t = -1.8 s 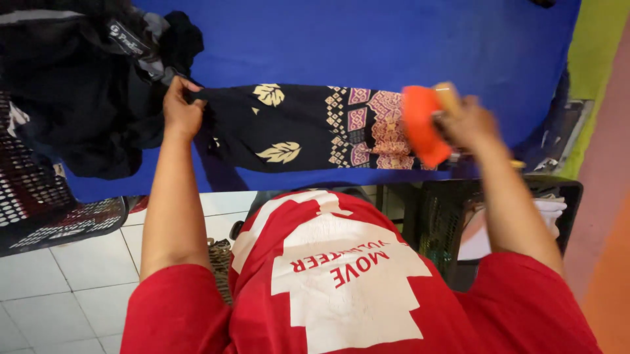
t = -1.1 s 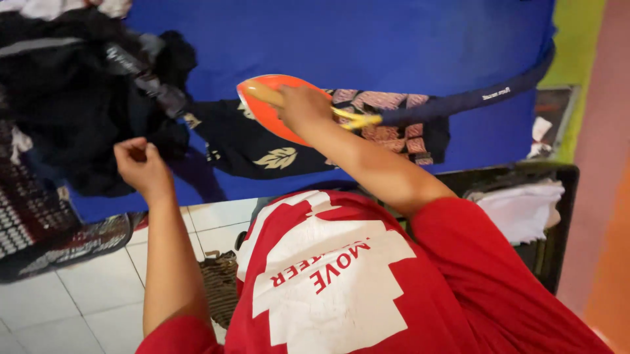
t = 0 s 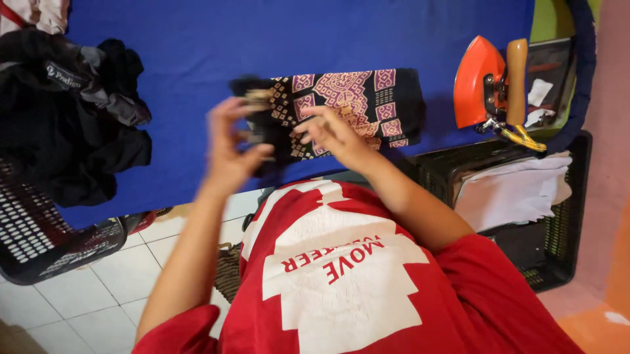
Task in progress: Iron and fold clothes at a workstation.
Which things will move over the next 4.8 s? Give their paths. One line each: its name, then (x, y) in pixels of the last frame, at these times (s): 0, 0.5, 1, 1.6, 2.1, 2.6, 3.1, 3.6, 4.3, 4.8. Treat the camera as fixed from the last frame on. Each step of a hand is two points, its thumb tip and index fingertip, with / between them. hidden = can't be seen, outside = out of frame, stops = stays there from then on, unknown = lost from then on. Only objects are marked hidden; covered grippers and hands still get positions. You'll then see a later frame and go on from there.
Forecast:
orange iron with wooden handle: (486, 85) (486, 85) (486, 85) (486, 85) (466, 82) (320, 117) (408, 114) (466, 89) (467, 57) (467, 57)
black batik garment with pink pattern: (333, 110) (351, 110) (365, 109) (381, 102) (419, 118) (419, 118) (419, 118) (419, 118) (367, 116) (369, 113)
left hand: (269, 149)/(242, 105) (315, 142)/(319, 119) (321, 157)/(322, 117) (301, 157)/(303, 98) (272, 154)/(263, 127) (249, 167)/(235, 148) (207, 160)/(190, 148) (297, 156)/(285, 151) (278, 145)/(265, 144) (268, 132)/(267, 132)
right hand: (316, 127)/(311, 111) (391, 101)/(400, 90) (412, 104)/(427, 96) (425, 82)/(450, 58) (481, 82)/(510, 65) (309, 122)/(323, 114) (409, 109)/(423, 104) (473, 78)/(497, 78) (408, 92)/(422, 79) (385, 98)/(402, 92)

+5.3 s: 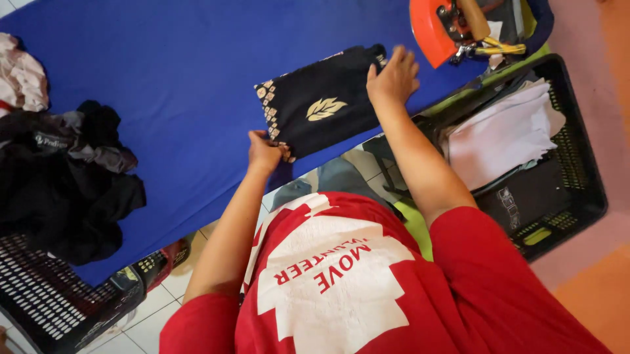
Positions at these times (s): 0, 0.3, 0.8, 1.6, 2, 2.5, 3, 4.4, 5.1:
orange iron with wooden handle: (445, 26) (445, 26) (445, 26) (445, 26) (445, 26) (445, 26) (445, 26) (292, 96) (311, 123)
black batik garment with pink pattern: (323, 102) (313, 94) (231, 86) (202, 106) (283, 125) (309, 99) (309, 82) (281, 107) (281, 107)
left hand: (285, 144)/(263, 135) (291, 142)/(281, 144) (206, 93)/(202, 92) (281, 161)/(281, 153) (310, 156)/(312, 148) (280, 87)/(266, 75) (274, 63)/(260, 55) (221, 131)/(211, 129) (129, 159)/(122, 163)
right hand: (365, 68)/(386, 51) (276, 78)/(270, 66) outside (321, 90)/(319, 87) (386, 109)/(384, 104) (371, 102)/(375, 94) (370, 94)/(375, 93) (285, 93)/(299, 81) (309, 121)/(322, 112)

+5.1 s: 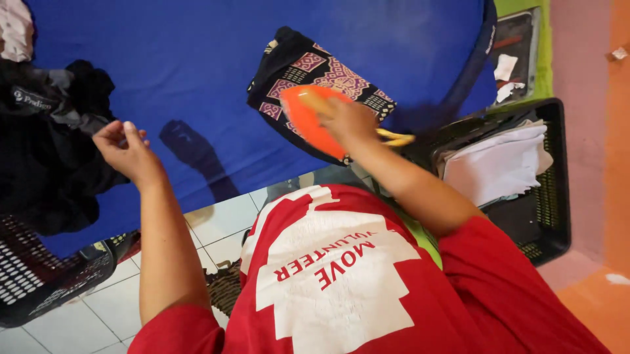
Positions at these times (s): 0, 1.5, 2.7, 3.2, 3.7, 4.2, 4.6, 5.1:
orange iron with wooden handle: (320, 118) (528, 216) stops
black batik garment with pink pattern: (317, 87) (349, 59) (264, 76) (450, 142) (553, 260) outside stops
left hand: (128, 123)/(120, 126) (278, 3)/outside (236, 150)/(230, 151) (307, 169)/(298, 160) (442, 264)/(447, 253) (447, 283)/(441, 273) (445, 269)/(437, 264) (344, 191)/(338, 189)
right hand: (319, 116)/(332, 109) (376, 116)/(378, 117) (266, 50)/(273, 28) (379, 96)/(375, 88) (524, 233)/(518, 226) (552, 241)/(568, 236) (516, 239)/(524, 236) (441, 238)/(440, 231)

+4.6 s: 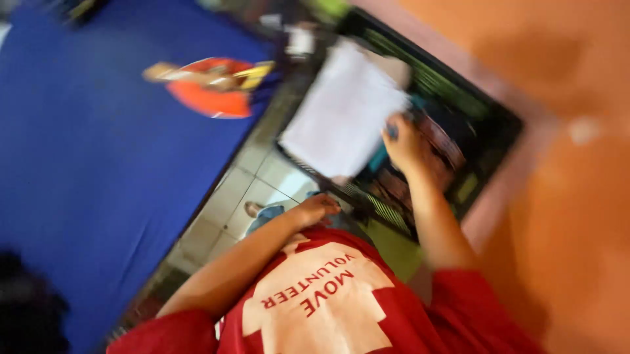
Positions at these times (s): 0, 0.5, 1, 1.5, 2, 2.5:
black polo shirt with yellow lettering: (25, 310) (25, 310) (25, 310) outside outside outside
left hand: (339, 209)/(336, 206) (179, 206)/(176, 206) (23, 313)/outside outside outside outside
right hand: (382, 131)/(387, 123) (268, 200)/(267, 192) (223, 238)/(221, 227) (222, 205)/(221, 195) (224, 203)/(225, 191) (227, 202)/(227, 190)

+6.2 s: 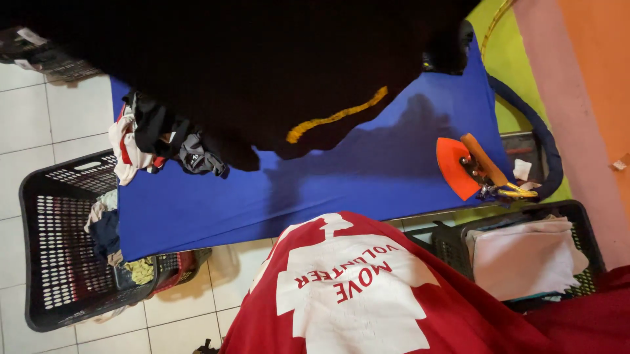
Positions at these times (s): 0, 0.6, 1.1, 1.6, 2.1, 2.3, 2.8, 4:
black polo shirt with yellow lettering: (285, 64) (231, 81) (327, 151) (295, 153) (308, 159) (307, 163) (307, 173) (334, 164)

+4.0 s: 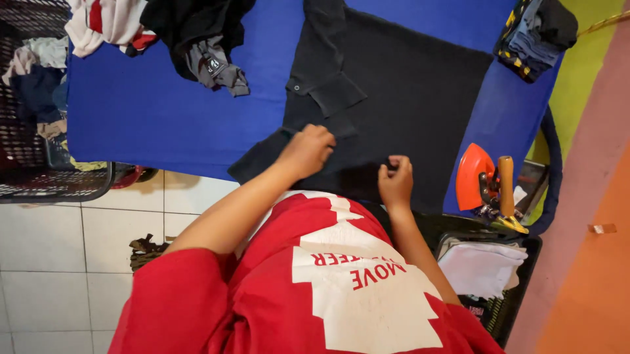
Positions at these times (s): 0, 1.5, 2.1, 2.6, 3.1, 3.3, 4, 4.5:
black polo shirt with yellow lettering: (384, 113) (381, 103) (386, 103) (387, 105) (384, 103) (385, 100) (382, 104) (384, 107)
left hand: (329, 151)/(331, 145) (296, 104)/(291, 102) (298, 104)/(294, 103) (296, 105)/(297, 98) (299, 100)/(294, 98) (302, 102)/(295, 100) (302, 107)/(299, 103) (301, 112)/(295, 107)
right hand: (383, 164)/(392, 158) (301, 95)/(306, 93) (300, 97)/(305, 99) (305, 98)/(303, 99) (297, 99)/(300, 98) (303, 95)/(304, 99) (304, 98)/(307, 104) (307, 104)/(314, 107)

